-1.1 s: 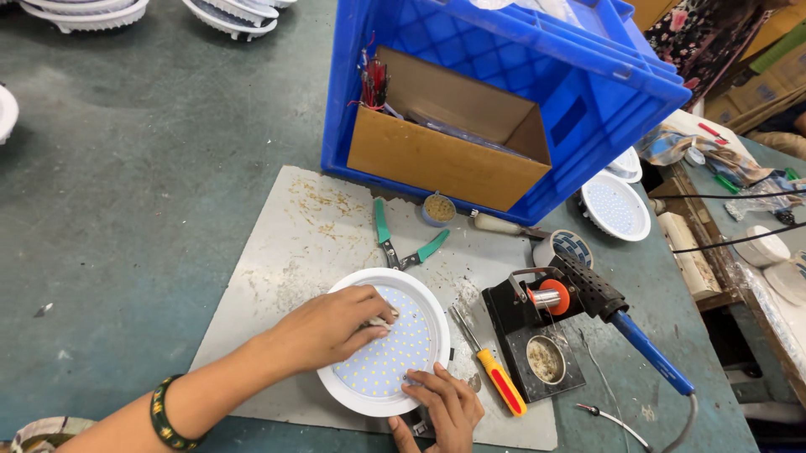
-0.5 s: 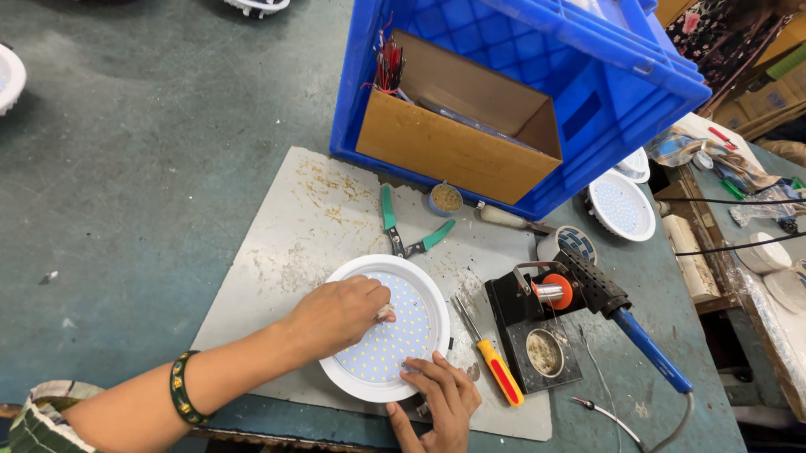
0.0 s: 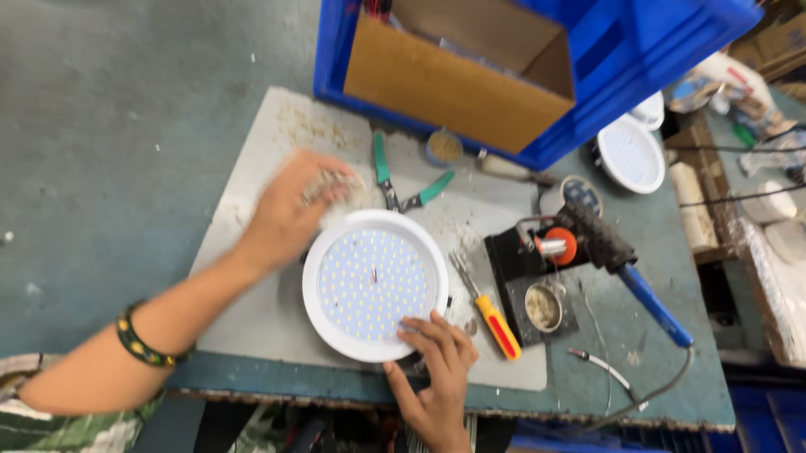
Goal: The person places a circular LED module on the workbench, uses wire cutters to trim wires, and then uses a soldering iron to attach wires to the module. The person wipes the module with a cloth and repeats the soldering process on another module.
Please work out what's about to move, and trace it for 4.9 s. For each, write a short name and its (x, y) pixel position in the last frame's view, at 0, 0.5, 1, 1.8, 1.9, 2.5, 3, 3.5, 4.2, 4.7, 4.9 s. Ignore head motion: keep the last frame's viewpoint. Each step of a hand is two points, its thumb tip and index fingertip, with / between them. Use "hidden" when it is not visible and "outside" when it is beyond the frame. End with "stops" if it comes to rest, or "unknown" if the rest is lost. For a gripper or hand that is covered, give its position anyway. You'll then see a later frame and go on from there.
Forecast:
crumpled beige cloth: (332, 193) (366, 292) (374, 286) (379, 281) (375, 279) (367, 272) (360, 252) (367, 290) (369, 274) (281, 168) (193, 192)
left hand: (344, 189)/(348, 177) (380, 310)/(386, 287) (378, 306)/(387, 283) (379, 290)/(380, 278) (381, 291)/(378, 279) (380, 290)/(381, 279) (375, 268)/(383, 247) (352, 292)/(379, 286) (366, 280)/(384, 268) (312, 172)/(297, 165) (305, 194)/(289, 186)
right hand: (386, 365)/(401, 336) (383, 369)/(402, 342) (381, 367)/(399, 340) (377, 372)/(393, 345) (377, 374)/(392, 347) (374, 376)/(388, 350) (377, 374)/(389, 348) (378, 374)/(392, 349) (372, 372)/(385, 350) (379, 373)/(390, 350) (379, 372)/(390, 350)

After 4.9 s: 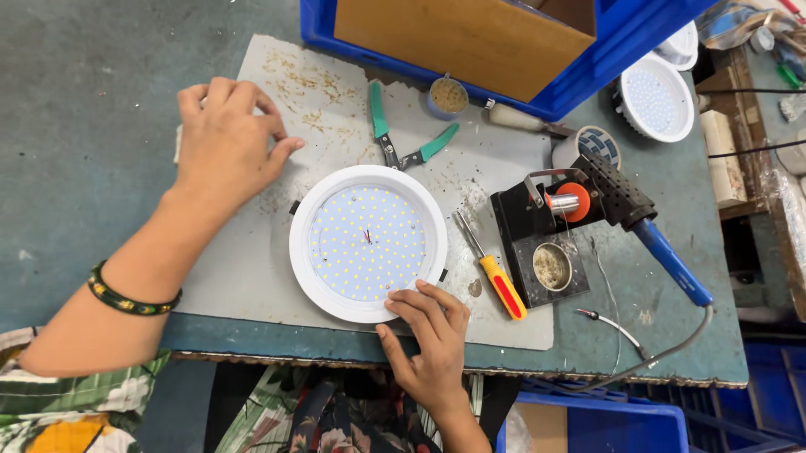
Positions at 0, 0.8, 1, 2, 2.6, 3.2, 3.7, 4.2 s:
crumpled beige cloth: (180, 143) (213, 139) stops
left hand: (298, 144)/(282, 135) (363, 255)/(375, 234) (371, 259)/(385, 239) (382, 280)/(385, 274) (385, 272)/(383, 249) (382, 270)/(380, 252) stops
right hand: (381, 326)/(391, 305) (399, 328)/(408, 310) (399, 320)/(408, 303) (391, 333)/(398, 319) (393, 270)/(399, 262) (393, 272)/(395, 269) (396, 267)/(398, 265) (431, 290)/(427, 299)

